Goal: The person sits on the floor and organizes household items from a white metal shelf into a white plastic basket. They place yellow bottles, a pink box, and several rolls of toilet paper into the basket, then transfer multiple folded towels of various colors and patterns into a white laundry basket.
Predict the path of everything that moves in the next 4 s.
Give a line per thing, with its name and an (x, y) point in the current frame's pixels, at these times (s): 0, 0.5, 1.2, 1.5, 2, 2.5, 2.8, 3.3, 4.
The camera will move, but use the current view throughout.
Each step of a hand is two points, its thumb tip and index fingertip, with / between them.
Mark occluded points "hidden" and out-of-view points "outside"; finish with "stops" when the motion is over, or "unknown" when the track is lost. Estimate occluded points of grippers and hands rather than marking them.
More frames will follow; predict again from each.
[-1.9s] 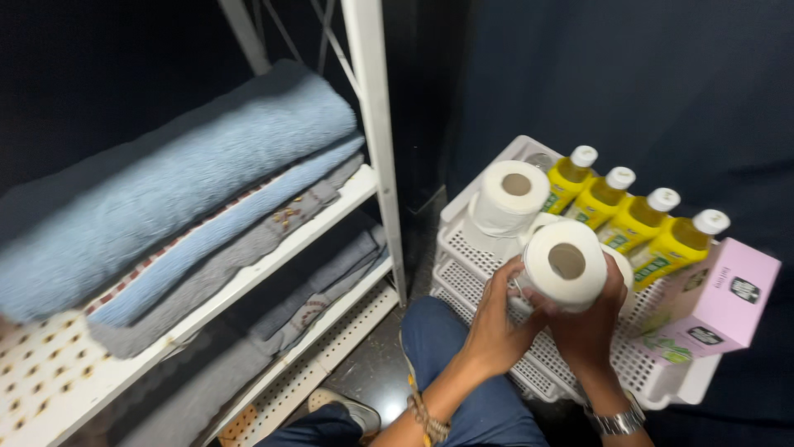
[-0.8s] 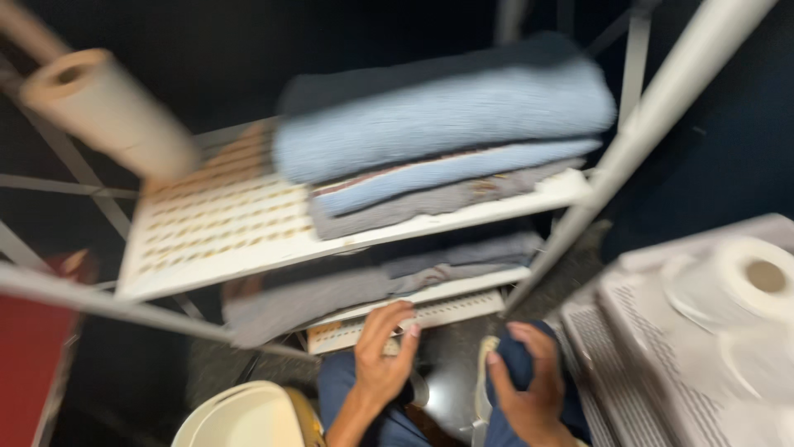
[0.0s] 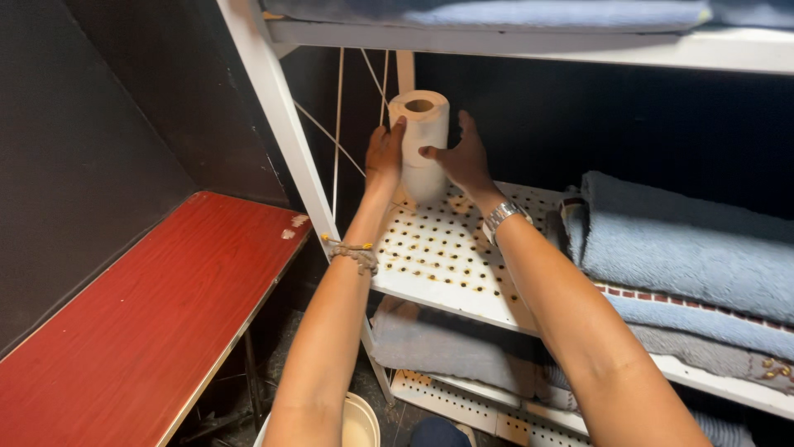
white toilet paper roll: (419, 124) (468, 130) outside outside outside outside outside outside hidden
left hand: (409, 104)/(385, 122) (439, 156)/(420, 146) outside outside outside outside outside (628, 316)/(638, 307) (407, 162)/(397, 171)
right hand: (408, 149)/(461, 107) (451, 182)/(501, 115) outside outside outside outside outside (683, 446)/(662, 399) (415, 196)/(460, 157)

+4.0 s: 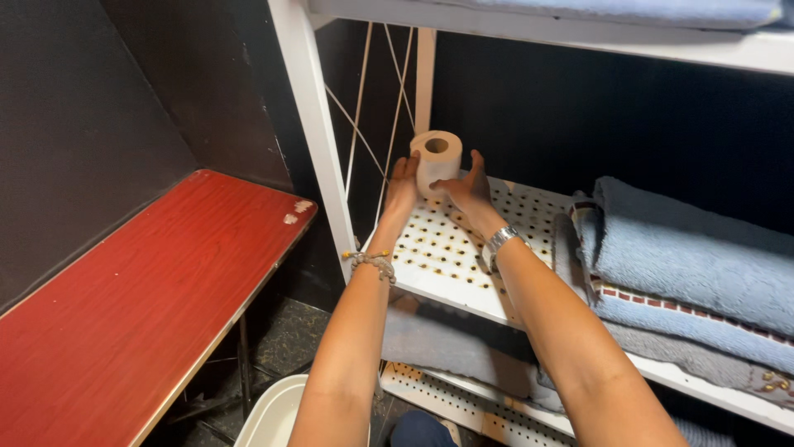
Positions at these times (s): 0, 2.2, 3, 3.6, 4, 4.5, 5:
white toilet paper roll: (435, 163) outside stops
plain light blue towel: (695, 255) (695, 255) (695, 255) (793, 267) outside outside outside
right hand: (430, 186)/(476, 151) outside outside outside outside outside outside

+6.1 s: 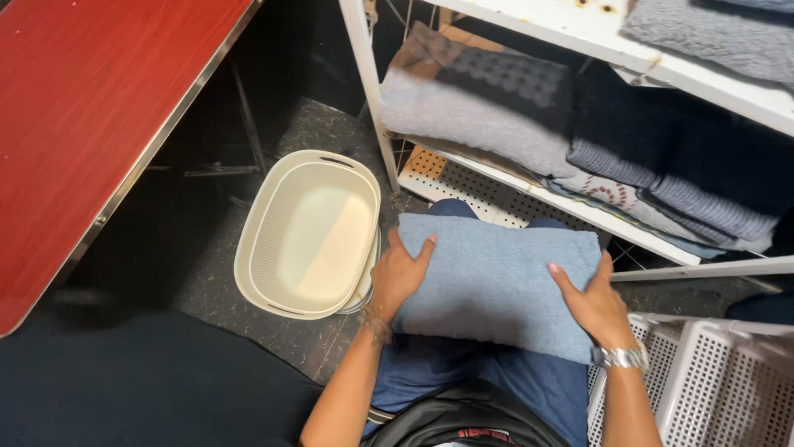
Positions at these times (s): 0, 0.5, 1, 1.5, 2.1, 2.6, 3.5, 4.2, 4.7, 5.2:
plain light blue towel: (494, 283) (433, 269) (278, 233) (288, 235) (343, 232) (343, 232) (343, 232) (343, 232) (343, 232) hidden
blue towel with brown and yellow stripes: outside outside outside outside outside outside outside (565, 245) (319, 250) (304, 241)
left hand: (434, 245)/(397, 241) (361, 280)/(359, 271) (285, 295)/(265, 301) (315, 279)/(279, 291) (592, 228)/(605, 231) outside (733, 9)/outside (435, 190)/(485, 185) (301, 306)/(283, 290) (309, 289)/(282, 290)
right hand: (554, 271)/(607, 260) (519, 286)/(540, 236) (344, 201)/(327, 173) (347, 215)/(332, 201) (744, 234)/(752, 202) outside outside (712, 287)/(704, 227) (388, 204)/(373, 166) (347, 206)/(328, 176)

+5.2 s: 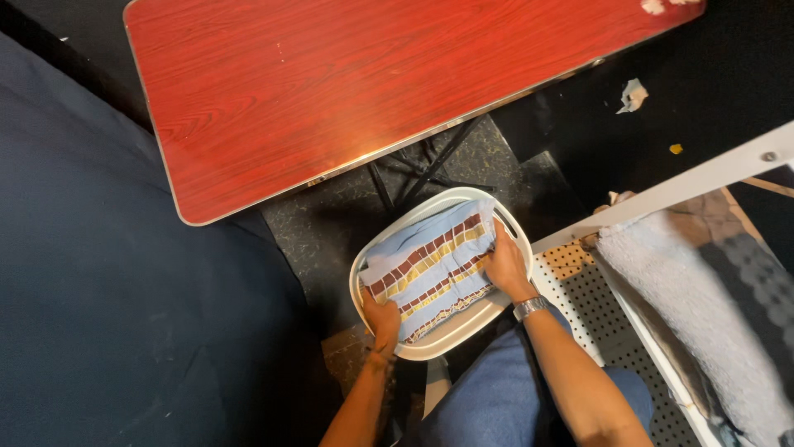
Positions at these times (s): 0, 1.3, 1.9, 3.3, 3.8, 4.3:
blue towel with brown and yellow stripes: (431, 271) (575, 360) hidden hidden hidden hidden
gray towel with nautical embroidery: hidden outside outside (456, 264) (427, 271) (430, 270)
left hand: (396, 305)/(372, 285) outside outside (401, 315)/(382, 280) (393, 311)/(359, 283) (447, 329)/(447, 309)
right hand: (487, 266)/(490, 225) outside outside (554, 263)/(580, 237) (476, 253)/(480, 222) (560, 325)/(553, 314)

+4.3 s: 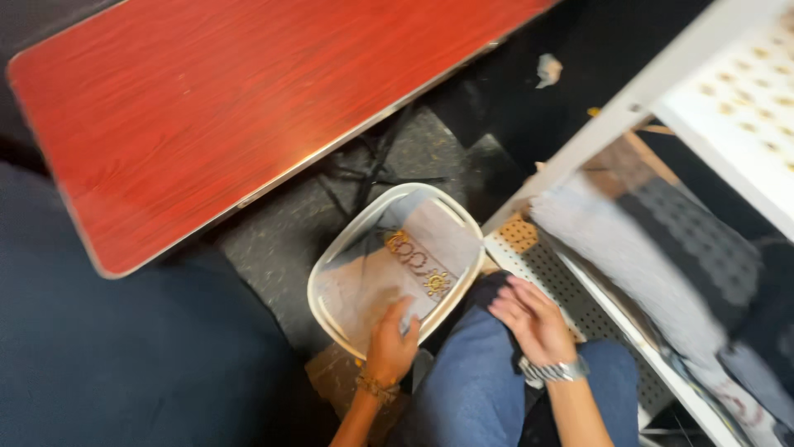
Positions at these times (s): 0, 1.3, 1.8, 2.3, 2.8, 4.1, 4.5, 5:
gray towel with woven pattern: (639, 255) (639, 255) (671, 255) (688, 247) outside outside (600, 445) outside
left hand: (417, 323)/(413, 303) (619, 390)/(619, 388) (625, 226)/(573, 233) (664, 211)/(596, 209) (517, 423)/(482, 366) outside (558, 345)/(531, 321) (558, 384)/(516, 351)
right hand: (521, 296)/(513, 288) (632, 385)/(630, 370) (739, 329)/(681, 327) (753, 315)/(722, 304) outside outside outside/(672, 439) outside

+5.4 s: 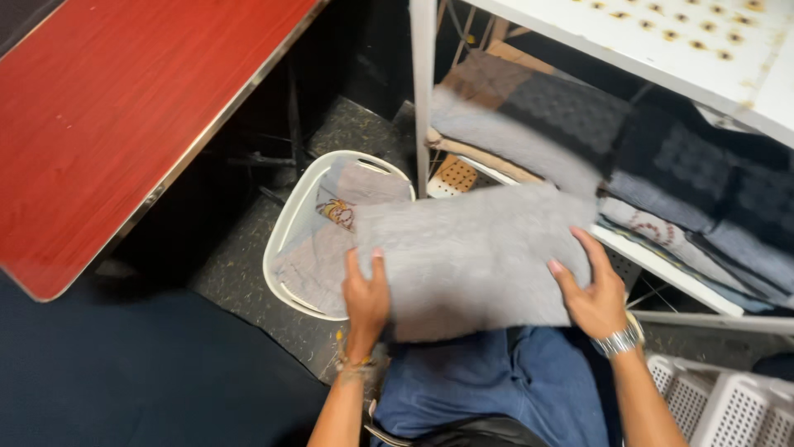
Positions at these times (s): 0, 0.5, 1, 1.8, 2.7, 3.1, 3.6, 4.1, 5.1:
gray towel with woven pattern: (474, 258) (325, 236) (347, 231) (357, 229) stops
plain gray towel: (527, 122) (527, 122) (527, 122) (527, 122) (535, 101) (613, 174) (547, 307) (542, 307) (529, 303)
left hand: (379, 258)/(367, 255) (282, 289)/(272, 300) (304, 281)/(286, 281) (513, 146)/(492, 150) (504, 81)/(483, 100) (496, 173)/(499, 164) (436, 286)/(418, 259) (477, 257)/(478, 222) (439, 238)/(415, 229)
right hand: (554, 269)/(572, 233) (370, 200)/(359, 172) (355, 271)/(360, 224) (614, 187)/(581, 209) (621, 144)/(576, 150) (685, 251)/(671, 234) (668, 357)/(681, 389) (607, 302)/(618, 281) (620, 284)/(629, 265)

